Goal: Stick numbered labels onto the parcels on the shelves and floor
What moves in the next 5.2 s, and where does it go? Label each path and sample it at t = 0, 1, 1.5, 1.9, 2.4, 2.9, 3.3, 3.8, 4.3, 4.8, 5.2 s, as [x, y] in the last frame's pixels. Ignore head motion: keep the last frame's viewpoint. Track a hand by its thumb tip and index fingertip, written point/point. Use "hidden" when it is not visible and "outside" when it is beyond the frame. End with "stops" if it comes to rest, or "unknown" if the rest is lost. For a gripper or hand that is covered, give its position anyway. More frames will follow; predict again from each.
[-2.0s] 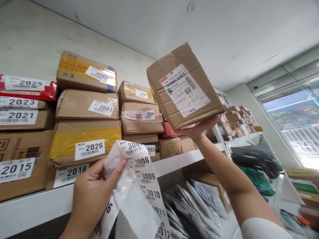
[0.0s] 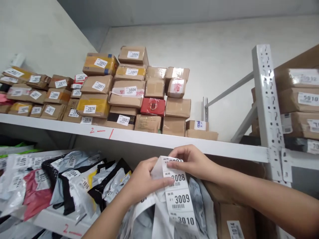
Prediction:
strip of numbered labels: [172, 196] [142, 173] [124, 154] [119, 155] [120, 155] [115, 153] [112, 147] [110, 142] [110, 147] [111, 146] [102, 142]
label 3007: [173, 163] [150, 125] [146, 123] stops
label 3008: [175, 179] [150, 162] [139, 142] [137, 140] [143, 117] [154, 106] stops
label 3009: [179, 200] [146, 173] [133, 151] [133, 150] [139, 135] [133, 137] [132, 130] [130, 124] [154, 90] stops
label 3010: [183, 221] [143, 188] [129, 164] [128, 165] [137, 150] [131, 150] [133, 144] [132, 138] [132, 134] [133, 132] [127, 128]
label 3011: hidden hidden hidden [116, 167] [124, 155] [117, 155] [119, 148] [116, 145] [118, 140] [119, 139] [115, 135]
label 3012: hidden hidden hidden [113, 171] [120, 161] [113, 160] [115, 155] [113, 152] [110, 150] [112, 150] [109, 145]
label 3013: hidden hidden hidden hidden [114, 167] [106, 166] [108, 161] [109, 155] [104, 157] [106, 157] [102, 154]
label 3014: hidden hidden hidden hidden [105, 174] [99, 172] [101, 167] [103, 160] [100, 161] [98, 163] [93, 161]
left hand: [172, 175]/[170, 171] [147, 158]/[139, 169] [129, 138]/[132, 141] [128, 138]/[130, 141] [127, 137]/[128, 143] [121, 137]/[122, 145] [120, 132]/[128, 133] [120, 129]/[125, 133] [119, 132]/[122, 137] [119, 131]/[123, 135] [114, 127]/[120, 130]
right hand: [168, 167]/[168, 163] [152, 120]/[148, 118] [141, 122]/[140, 119] [128, 136]/[131, 134] [136, 112]/[140, 112] [151, 103]/[152, 96] [120, 126]/[125, 122] [120, 115]/[125, 115] [149, 87]/[147, 83] [144, 92]/[143, 91] [108, 123]/[113, 121]

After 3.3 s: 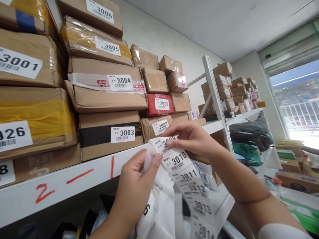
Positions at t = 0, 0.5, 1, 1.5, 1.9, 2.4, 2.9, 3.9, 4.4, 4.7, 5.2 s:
strip of numbered labels: [177, 183] [170, 179] [171, 186] [172, 184] [170, 189] [160, 192] [155, 188] [165, 178] [167, 185] [193, 178] [226, 162]
label 3009: [165, 143] [159, 136] [155, 83] [152, 82] [156, 83] stops
label 3010: [176, 161] [168, 154] [170, 148] [168, 144] [163, 142] [154, 144] [149, 141] [144, 58] [147, 59] stops
label 3011: [186, 177] [175, 177] [174, 167] [173, 164] [166, 162] [160, 166] [155, 161] [163, 144] [165, 158] [183, 151] [203, 143]
label 3012: [194, 189] [189, 189] [184, 190] [185, 187] [178, 185] [166, 196] [162, 187] [168, 166] [172, 184] [193, 168] [212, 153]
label 3013: [198, 206] [187, 199] [190, 208] [192, 205] [190, 206] hidden hidden [176, 190] [178, 210] [203, 183] [223, 161]
label 3014: [202, 228] [188, 216] [191, 222] [194, 228] [198, 234] [186, 225] [185, 229] [181, 212] [210, 187] [221, 178] [232, 168]
left hand: [165, 154]/[163, 149] [164, 150]/[159, 152] [169, 154]/[165, 160] [167, 153]/[164, 157] [156, 150]/[158, 150] [155, 149]/[151, 148] [147, 150]/[147, 148] [151, 159]/[146, 173] [152, 172]/[145, 185] unknown
right hand: [168, 143]/[163, 135] [165, 126]/[167, 124] [158, 79]/[154, 73] [151, 86]/[151, 84] [160, 149]/[156, 140] [156, 149]/[153, 144] [151, 143]/[151, 140] [151, 58]/[149, 58] [164, 121]/[158, 117] [198, 177]/[193, 171] [215, 139]/[214, 138]

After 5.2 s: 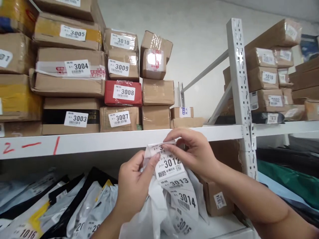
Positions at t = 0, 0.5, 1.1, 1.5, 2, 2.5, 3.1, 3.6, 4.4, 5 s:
strip of numbered labels: [169, 186] [159, 203] [154, 189] [197, 199] [214, 221] outside outside outside [165, 155] [167, 162]
label 3011: [162, 149] [161, 118] stops
label 3012: [168, 166] [178, 161] [190, 155] [199, 151] [237, 172] [222, 189] [203, 209] [188, 168] [163, 103] [165, 91]
label 3013: [177, 183] [188, 180] [203, 176] [213, 173] [241, 188] outside [211, 235] [220, 231] [169, 120] [166, 120]
label 3014: [184, 200] [183, 199] [182, 197] [219, 199] [237, 203] hidden hidden hidden [171, 137] [173, 138]
left hand: [156, 157]/[156, 161] [157, 168]/[151, 173] [146, 151]/[147, 160] [164, 209]/[155, 205] outside outside outside [193, 219]/[191, 231] [174, 131]/[169, 136] [167, 131]/[171, 139]
right hand: [165, 148]/[165, 145] [167, 114]/[166, 114] [163, 161]/[159, 142] [209, 136]/[208, 128] [256, 169]/[249, 164] [257, 219]/[265, 225] [219, 210]/[214, 204] [214, 214]/[207, 209] [169, 96]/[172, 97] [165, 90]/[173, 77]

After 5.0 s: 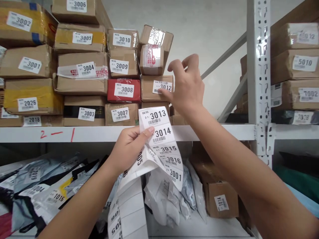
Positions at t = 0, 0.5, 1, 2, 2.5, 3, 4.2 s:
strip of numbered labels: [152, 156] [156, 148] [161, 147] [149, 157] [130, 132] [126, 105] [128, 108]
small box with red and white tape: [152, 58] [152, 58] [152, 58] [152, 58] [152, 58] [159, 50] [158, 62]
flat brown box with clear tape: [157, 37] [157, 37] [157, 37] [157, 37] [157, 37] [166, 33] [162, 47]
label 3013: [155, 116] [156, 110] [163, 110] [151, 115] [153, 89] hidden hidden
label 3014: [161, 134] [163, 126] [168, 126] [152, 133] [141, 105] hidden hidden
left hand: [155, 128]/[160, 135] [157, 124]/[162, 128] [165, 115]/[166, 118] [151, 125]/[149, 125] [147, 67]/[138, 95] [170, 55]/[149, 56] [164, 74]/[158, 59]
right hand: [160, 86]/[168, 72] [171, 78]/[173, 77] [167, 107]/[170, 105] [160, 111]/[159, 114] [178, 62]/[187, 22] [173, 55]/[176, 34] [160, 64]/[166, 32]

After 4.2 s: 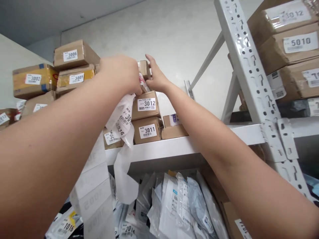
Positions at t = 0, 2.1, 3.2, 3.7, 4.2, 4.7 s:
strip of numbered labels: [115, 133] [125, 140] [133, 113] [133, 126] [125, 148] [126, 207]
small box with red and white tape: [142, 81] [132, 82] hidden hidden [133, 83] [133, 83]
flat brown box with clear tape: [143, 68] [134, 68] stops
left hand: [143, 94]/[135, 81] [134, 96]/[128, 98] [131, 84]/[122, 85] [127, 89]/[120, 77] [137, 112]/[131, 106] [117, 158]/[115, 160]
right hand: [144, 83]/[143, 56] [128, 88]/[131, 74] unknown

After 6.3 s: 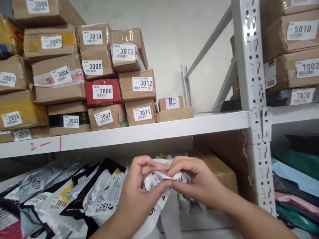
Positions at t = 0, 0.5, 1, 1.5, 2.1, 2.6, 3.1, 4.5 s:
strip of numbered labels: [162, 186] [140, 155] [113, 121] [114, 147] [115, 153] [117, 151] [152, 178] [196, 174]
label 3014: [164, 178] [146, 127] [105, 82] [124, 32] [122, 36] [123, 39] [129, 34] [129, 34]
left hand: [165, 179]/[159, 162] [143, 125]/[146, 126] [107, 86]/[111, 89] [113, 120]/[101, 133] [113, 128]/[99, 141] [115, 125]/[101, 138] [145, 154]/[141, 168] [187, 156]/[170, 165]
right hand: [170, 186]/[167, 176] [148, 128]/[154, 121] [97, 77]/[108, 74] [126, 24]/[128, 23] [121, 38]/[116, 18] [118, 37]/[123, 40] [152, 152]/[154, 148] [212, 156]/[211, 156]

